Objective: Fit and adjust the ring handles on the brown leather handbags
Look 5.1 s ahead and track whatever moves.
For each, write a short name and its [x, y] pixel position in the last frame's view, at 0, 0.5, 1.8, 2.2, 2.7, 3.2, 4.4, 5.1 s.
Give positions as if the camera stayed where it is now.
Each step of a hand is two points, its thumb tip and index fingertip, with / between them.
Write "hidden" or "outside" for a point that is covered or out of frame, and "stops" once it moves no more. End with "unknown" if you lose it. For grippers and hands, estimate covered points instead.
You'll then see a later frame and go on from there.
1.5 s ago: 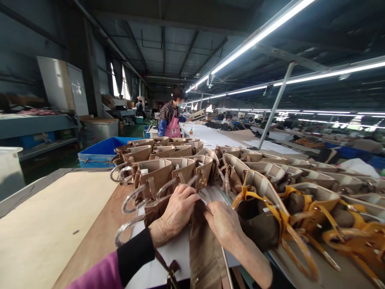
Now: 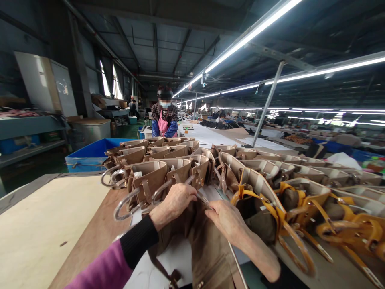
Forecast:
brown handbag shell with plastic-wrapped ring handles: [196, 233] [195, 232] [196, 230] [194, 230] [194, 229] [192, 226] [181, 233] [181, 233]
left hand: [195, 198]/[195, 203] [192, 203]/[194, 197] [187, 197]/[188, 200] [186, 197]/[187, 199] [186, 197]/[186, 199] [185, 197]/[189, 189] [164, 210]/[169, 209] [165, 215]/[168, 221]
right hand: [208, 211]/[210, 218] [202, 204]/[203, 208] [201, 203]/[203, 208] [198, 202]/[201, 203] [199, 198]/[200, 203] [194, 197]/[192, 196] [192, 200]/[196, 208] [192, 200]/[194, 207]

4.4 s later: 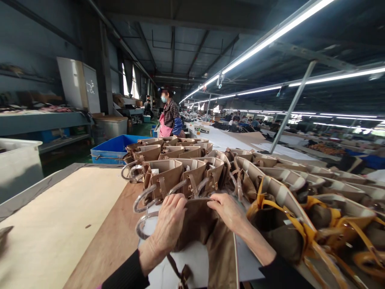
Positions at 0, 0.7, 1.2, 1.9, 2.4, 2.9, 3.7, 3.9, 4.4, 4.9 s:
left hand: [182, 209]/[187, 209] [184, 214]/[186, 220] [196, 204]/[197, 211] [192, 198]/[193, 205] [191, 199]/[192, 206] [182, 206]/[185, 197] [179, 205]/[183, 207] [179, 204]/[184, 206] [179, 205]/[178, 210] [179, 206]/[176, 210]
right hand: [210, 203]/[214, 211] [209, 203]/[212, 210] [210, 204]/[212, 211] [210, 202]/[213, 210] [205, 200]/[203, 204] [204, 199]/[205, 206] [203, 199]/[206, 208] [204, 199]/[206, 207] [203, 199]/[206, 207] [187, 199]/[190, 207]

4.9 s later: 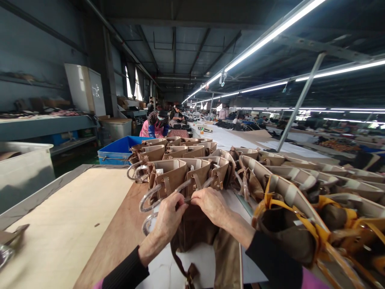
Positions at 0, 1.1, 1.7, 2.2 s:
left hand: [183, 206]/[181, 210] [179, 208]/[181, 212] [186, 206]/[183, 217] [187, 207]/[186, 216]
right hand: [192, 199]/[195, 207] [184, 204]/[187, 211] [207, 199]/[211, 207] [213, 199]/[219, 210]

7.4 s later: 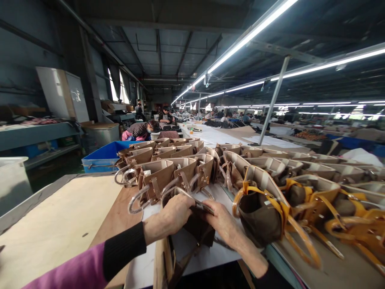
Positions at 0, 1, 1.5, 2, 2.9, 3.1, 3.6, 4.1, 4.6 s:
brown handbag shell with plastic-wrapped ring handles: [188, 230] [191, 232] [191, 233] [187, 225] [186, 220] [186, 218] [185, 217] [184, 218] [178, 218]
right hand: [204, 216]/[199, 214] [205, 217]/[202, 215] [203, 224]/[203, 218] [202, 212]/[205, 217] [201, 203]/[201, 208] [201, 201]/[203, 209] [200, 200]/[203, 210] [197, 198]/[195, 204] [185, 193]/[185, 197]

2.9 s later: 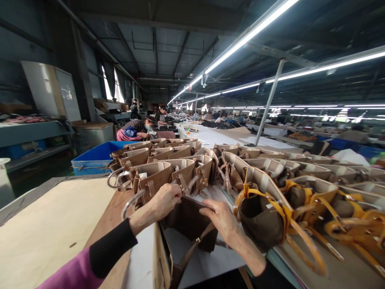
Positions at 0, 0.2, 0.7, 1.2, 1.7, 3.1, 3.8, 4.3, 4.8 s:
brown handbag shell with plastic-wrapped ring handles: [186, 228] [186, 226] [185, 225] [184, 225] [178, 226] [174, 225] stops
left hand: [177, 200]/[176, 205] [178, 200]/[177, 204] [175, 199]/[176, 201] [174, 199]/[176, 201] [169, 215]/[174, 192] [163, 198]/[164, 201] [166, 203]/[166, 200] [164, 205]/[167, 195] [163, 196]/[164, 201]
right hand: [202, 209]/[202, 215] [202, 207]/[204, 215] [201, 205]/[204, 216] [198, 203]/[196, 210] [184, 198]/[185, 202] [178, 195]/[176, 198] [176, 192]/[174, 196] [176, 192]/[175, 196] [172, 193]/[168, 196]

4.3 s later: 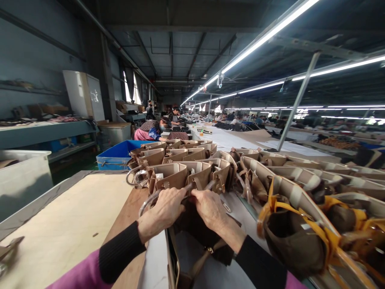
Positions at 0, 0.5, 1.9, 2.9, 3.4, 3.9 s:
brown handbag shell with plastic-wrapped ring handles: [194, 231] [191, 230] [192, 238] [193, 237] [198, 244] [204, 242]
left hand: [182, 210]/[184, 199] [180, 200]/[180, 205] [181, 201]/[178, 206] [181, 202]/[179, 207] [220, 217]/[225, 220] [181, 230]/[185, 227]
right hand: [193, 197]/[192, 201] [189, 198]/[185, 200] [216, 225]/[213, 222] [227, 232]/[230, 244] [224, 227]/[222, 217] [228, 219]/[236, 231]

